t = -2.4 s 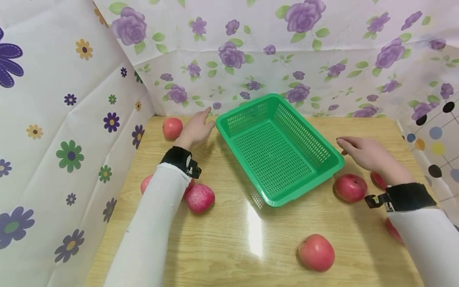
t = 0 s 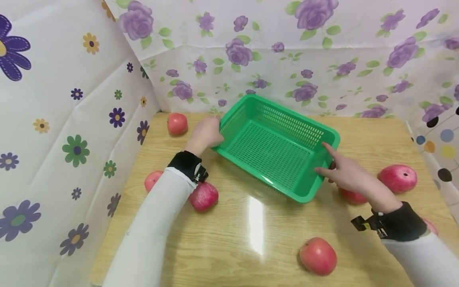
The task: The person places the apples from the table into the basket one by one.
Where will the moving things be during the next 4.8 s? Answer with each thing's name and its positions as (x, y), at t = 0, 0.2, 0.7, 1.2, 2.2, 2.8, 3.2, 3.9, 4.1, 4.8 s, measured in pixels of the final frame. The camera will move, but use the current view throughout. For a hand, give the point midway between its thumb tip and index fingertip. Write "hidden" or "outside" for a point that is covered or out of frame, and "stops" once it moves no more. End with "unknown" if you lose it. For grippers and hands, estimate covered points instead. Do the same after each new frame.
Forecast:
dark red striped apple: (398, 179) (398, 179) (398, 179) (398, 179) (398, 179) (398, 179) (390, 169) (387, 169) (386, 168) (388, 161)
left hand: (218, 130) (218, 135) (222, 138) stops
right hand: (313, 154) (320, 149) (326, 147) (328, 146) (377, 152) (384, 170) (380, 174) (380, 174) (380, 174) (384, 167)

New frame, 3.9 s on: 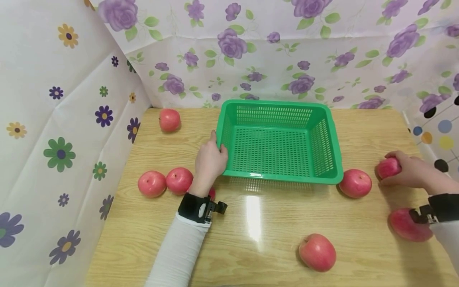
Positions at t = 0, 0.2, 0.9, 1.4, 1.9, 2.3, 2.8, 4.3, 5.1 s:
dark red striped apple: (391, 168) (390, 167) (393, 160) (382, 141) (346, 126) (320, 127) (302, 130) (298, 135) (299, 134)
right hand: (378, 168) (378, 168) (382, 161) (368, 141) (335, 127) (312, 128) (294, 132) (291, 136) (291, 135)

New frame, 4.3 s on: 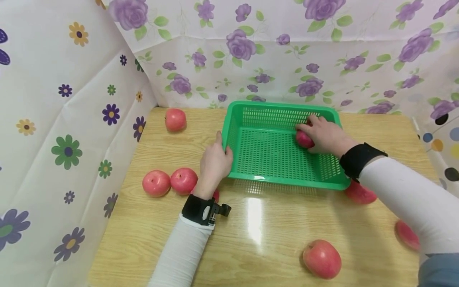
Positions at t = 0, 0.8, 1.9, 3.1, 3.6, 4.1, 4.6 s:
dark red striped apple: (407, 234) (407, 234) (407, 234) (407, 234) (407, 234) (407, 234) (419, 229)
right hand: (297, 139) (297, 138) (315, 139) (390, 186) (401, 199) (397, 214) (394, 219)

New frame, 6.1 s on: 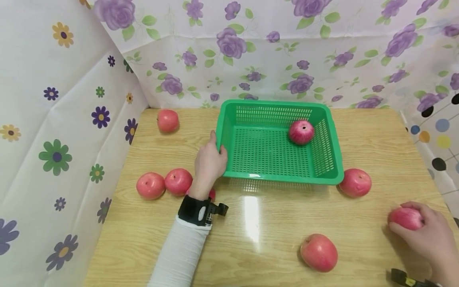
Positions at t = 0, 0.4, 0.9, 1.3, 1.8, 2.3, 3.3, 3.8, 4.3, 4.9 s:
dark red striped apple: (407, 219) (409, 214) (398, 187) (380, 168) (343, 152) (326, 150) (308, 156) (303, 163) stops
right hand: (390, 211) (391, 205) (380, 182) (362, 164) (327, 150) (311, 150) (294, 158) (289, 165) stops

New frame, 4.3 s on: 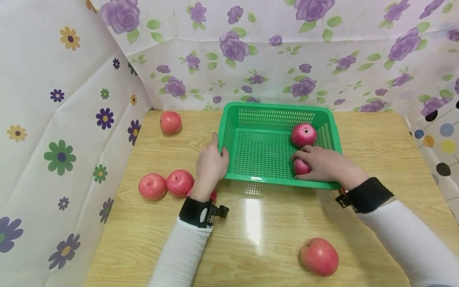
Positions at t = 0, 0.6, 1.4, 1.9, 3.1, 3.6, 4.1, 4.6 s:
left hand: (218, 139) (217, 140) (217, 140) (218, 139) (205, 161) (204, 183) (212, 192) (216, 194)
right hand: (290, 169) (289, 165) (334, 160) stops

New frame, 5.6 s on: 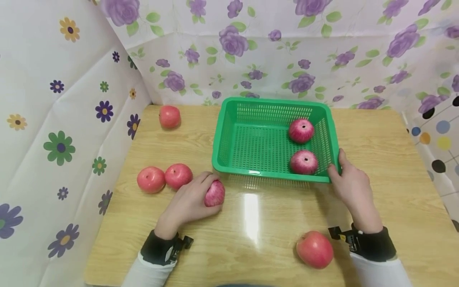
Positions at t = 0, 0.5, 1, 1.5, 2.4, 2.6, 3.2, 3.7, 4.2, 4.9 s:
dark red striped apple: (214, 194) (218, 194) (227, 169) (249, 141) (275, 129) (277, 127) (287, 134) (288, 140) (292, 145) (292, 146)
left hand: (219, 190) (225, 192) (235, 165) (254, 140) (280, 137) (280, 135) (284, 136) (286, 141) (288, 148) (289, 150)

